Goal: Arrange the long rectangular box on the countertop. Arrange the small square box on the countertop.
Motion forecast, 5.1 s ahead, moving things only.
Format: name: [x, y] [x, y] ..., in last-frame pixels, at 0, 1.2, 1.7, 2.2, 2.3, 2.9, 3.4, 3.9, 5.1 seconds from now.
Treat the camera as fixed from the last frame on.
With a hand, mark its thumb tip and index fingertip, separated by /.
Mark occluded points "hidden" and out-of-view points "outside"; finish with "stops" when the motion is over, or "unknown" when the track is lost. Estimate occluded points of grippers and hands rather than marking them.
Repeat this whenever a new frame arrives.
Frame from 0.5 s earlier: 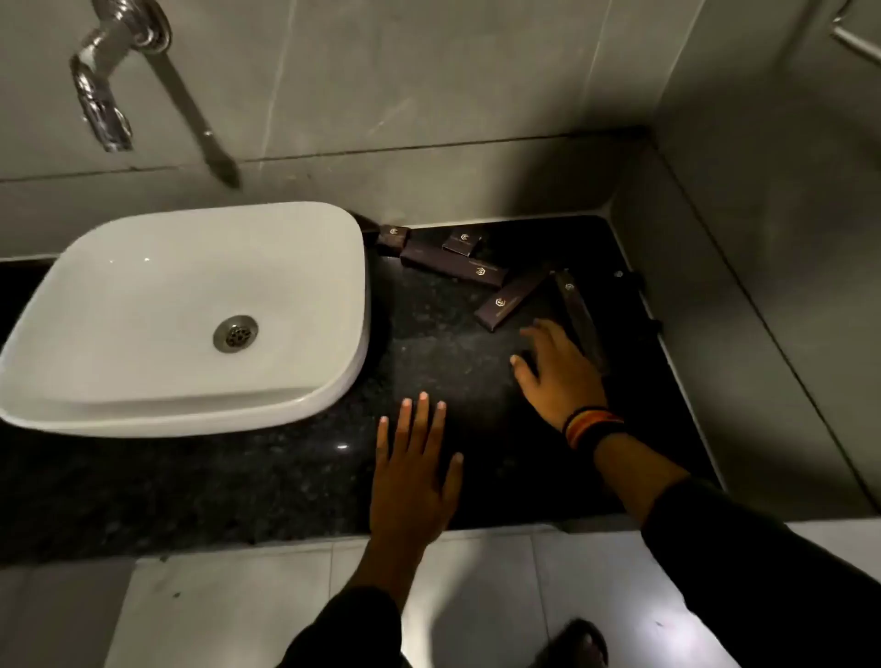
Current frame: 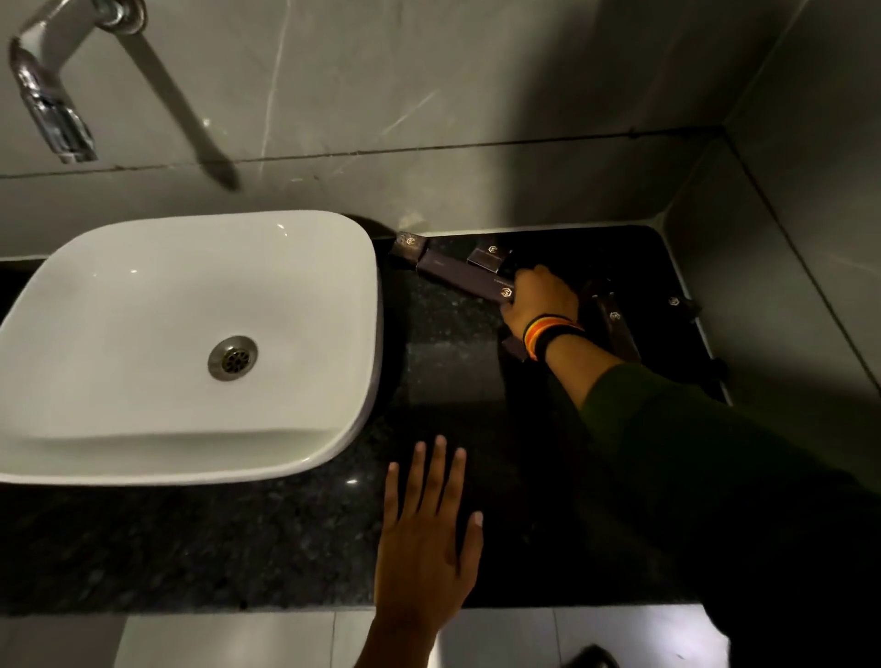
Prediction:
long brown box: [464, 275] [515, 458] stops
long brown box: [518, 344] [571, 343] [563, 386] [564, 445] [568, 454] stops
long narrow brown box: [617, 328] [617, 328] [617, 328] [617, 328] [617, 328] [609, 430] [618, 450] stops
long dark brown box: [657, 287] [657, 287] [657, 287] [657, 287] [657, 287] [657, 287] [657, 287] [645, 299] [664, 425]
left hand: [474, 512]/[456, 452] [463, 503]/[442, 450] stops
right hand: [505, 306]/[518, 290] [552, 391]/[582, 393] [550, 440]/[577, 424] [563, 494]/[599, 473] [593, 460]/[628, 445] [609, 503]/[638, 492] [651, 415]/[677, 408] [651, 337]/[666, 332] [542, 292]/[558, 276]

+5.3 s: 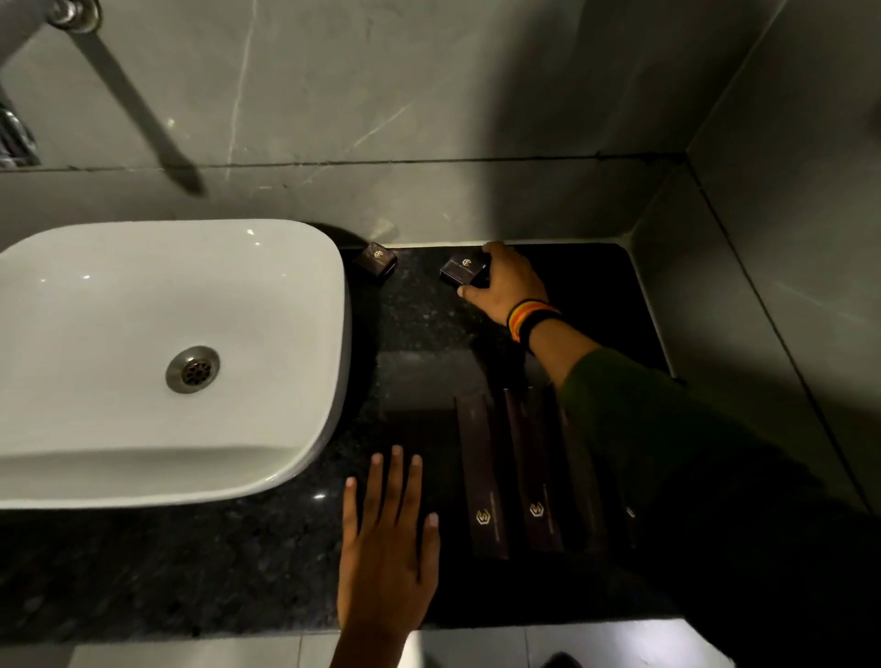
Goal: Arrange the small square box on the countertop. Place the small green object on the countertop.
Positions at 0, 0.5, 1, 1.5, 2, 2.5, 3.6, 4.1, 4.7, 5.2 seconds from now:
small square brown box: [464, 269] [460, 355] stops
small square brown box: [377, 259] [377, 259] [377, 259] [377, 257] [510, 321] [512, 351] stops
small green bottle: [670, 391] [670, 391] [670, 391] [670, 391] hidden hidden [597, 347] [559, 350] [555, 357] [555, 357]
small dark bottle: hidden hidden hidden hidden hidden hidden hidden hidden [589, 277] [605, 328]
right hand: [460, 292]/[484, 257] [474, 379]/[468, 325] [443, 307]/[446, 267] [379, 277]/[388, 248] [519, 346]/[517, 288] [540, 368]/[538, 309] [595, 355]/[592, 332] [573, 365]/[556, 333] [585, 287]/[589, 276] [592, 342]/[594, 314]

